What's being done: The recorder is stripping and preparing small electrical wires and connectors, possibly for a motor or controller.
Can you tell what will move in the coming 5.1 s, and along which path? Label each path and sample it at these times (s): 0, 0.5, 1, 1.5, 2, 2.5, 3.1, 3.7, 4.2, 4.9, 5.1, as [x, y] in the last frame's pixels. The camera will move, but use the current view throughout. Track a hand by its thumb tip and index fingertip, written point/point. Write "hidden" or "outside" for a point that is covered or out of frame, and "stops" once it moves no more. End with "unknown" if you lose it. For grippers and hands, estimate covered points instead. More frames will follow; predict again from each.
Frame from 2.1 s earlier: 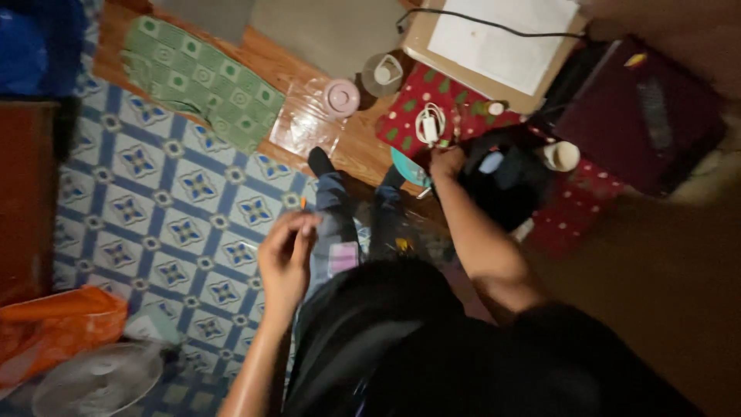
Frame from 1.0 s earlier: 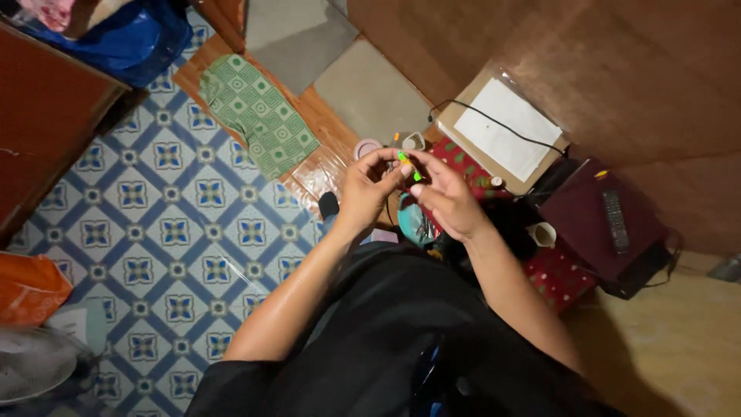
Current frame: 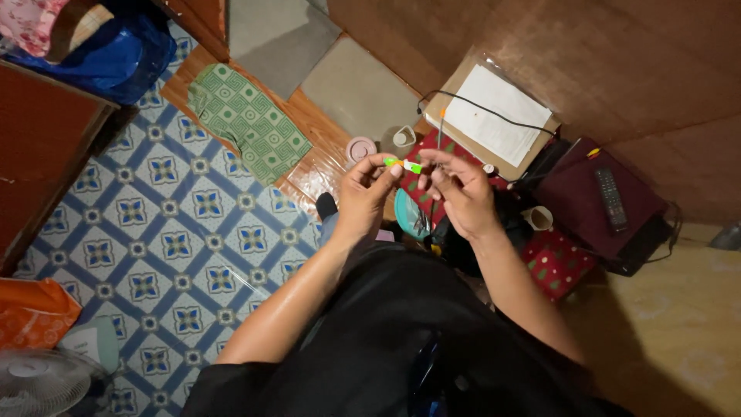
small green and white connector: [403, 164] [415, 188] [400, 189] [369, 204] [306, 205] [261, 196] [265, 182] [269, 190] [311, 204] [303, 218] [304, 219]
thin gray cable with orange tip: [440, 134] [441, 143] [484, 171] [437, 191] [356, 197] [303, 170] [352, 139] [356, 154] [339, 204] [323, 221] [319, 222]
left hand: [395, 171]/[395, 160] [413, 192]/[413, 185] [393, 191]/[400, 190] [357, 205]/[365, 208] [294, 208]/[302, 209] [252, 201]/[260, 201] [254, 188]/[262, 187] [258, 195]/[266, 194] [299, 206]/[306, 206] [292, 220]/[301, 221] [292, 222]/[300, 224]
right hand: [435, 171]/[426, 155] [425, 194]/[426, 180] [482, 194]/[486, 188] [448, 197]/[453, 191] [367, 199]/[364, 190] [308, 172]/[308, 165] [350, 143]/[351, 137] [363, 156]/[357, 150] [346, 216]/[342, 208] [330, 226]/[332, 220] [326, 226]/[327, 220]

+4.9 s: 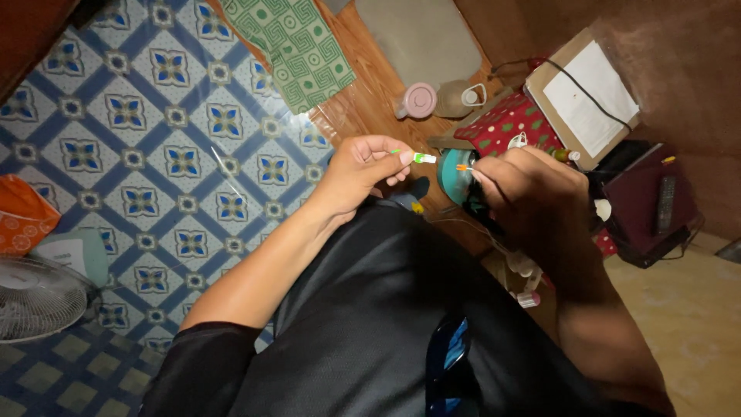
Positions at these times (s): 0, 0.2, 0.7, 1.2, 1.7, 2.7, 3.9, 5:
small green and white connector: [419, 158] [421, 159] [422, 161] [424, 163] [425, 163] [424, 165] [425, 169] [427, 171]
thin gray cable with orange tip: [470, 169] [467, 170] [466, 171] [464, 171] [463, 171] [458, 172] stops
left hand: [408, 157]/[412, 160] [409, 159]/[412, 163] [410, 161]/[414, 163] [412, 163]/[415, 164] [413, 163]/[417, 164] [413, 165]/[417, 166] [416, 169]/[420, 170] [417, 171]/[420, 173]
right hand: [478, 176]/[483, 170] [474, 176]/[479, 170] [470, 179]/[477, 172] [466, 181]/[475, 174] [464, 179]/[472, 172] [461, 182]/[468, 175] stops

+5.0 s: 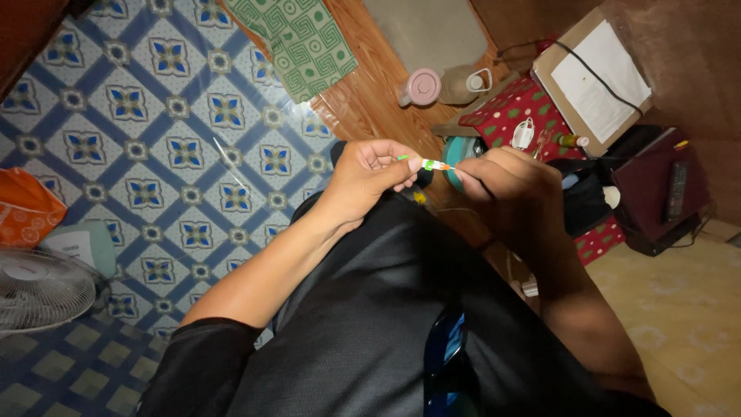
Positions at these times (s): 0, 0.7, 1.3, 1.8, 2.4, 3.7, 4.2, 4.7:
small green and white connector: [426, 163] [422, 163] [422, 164] [423, 166] [424, 166] [429, 165] [434, 170] [447, 176]
thin gray cable with orange tip: [453, 169] [449, 170] [444, 170] [446, 173] [447, 173] [474, 153] [455, 157] [468, 159]
left hand: [415, 164]/[419, 166] [414, 165]/[418, 162] [413, 166]/[417, 163] [415, 167]/[419, 164] [416, 166]/[420, 164] [420, 169]/[425, 161] [424, 174]/[430, 156] [433, 183]/[437, 167]
right hand: [456, 174]/[462, 169] [456, 176]/[458, 171] [454, 177]/[455, 171] [456, 180]/[458, 173] [457, 178]/[458, 172] [476, 163]/[473, 154] [432, 184]/[443, 170] [451, 180]/[463, 169]

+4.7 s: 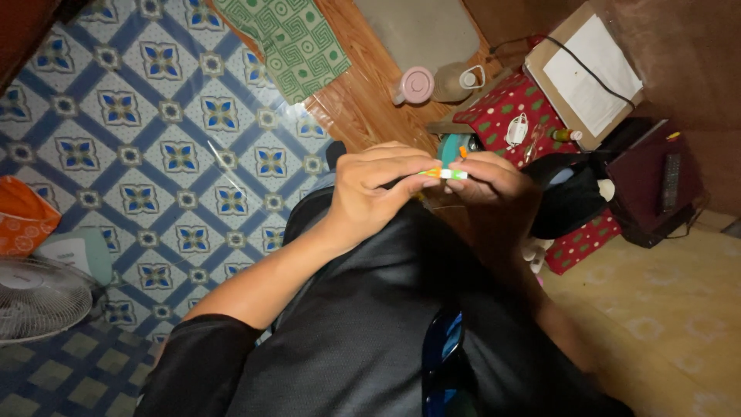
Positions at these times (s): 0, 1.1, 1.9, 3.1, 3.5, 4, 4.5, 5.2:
small green and white connector: [445, 174] [435, 170] [374, 127] [406, 144] [407, 146] [411, 152] [410, 147] [416, 147]
thin gray cable with orange tip: [465, 156] [462, 163] [459, 160] [448, 172] [448, 173] [442, 159] [450, 167] [453, 164]
left hand: [431, 180]/[435, 165] [426, 166]/[436, 167] [367, 122]/[367, 130] [395, 139]/[401, 143] [395, 141]/[403, 145] [404, 147]/[408, 152] [400, 141]/[406, 145] [404, 141]/[410, 145]
right hand: [449, 177]/[460, 167] [443, 179]/[452, 170] [460, 165]/[462, 158] [451, 181]/[459, 175] [447, 182]/[459, 174] [430, 178]/[448, 159] [443, 175]/[459, 172] [439, 173]/[459, 174]

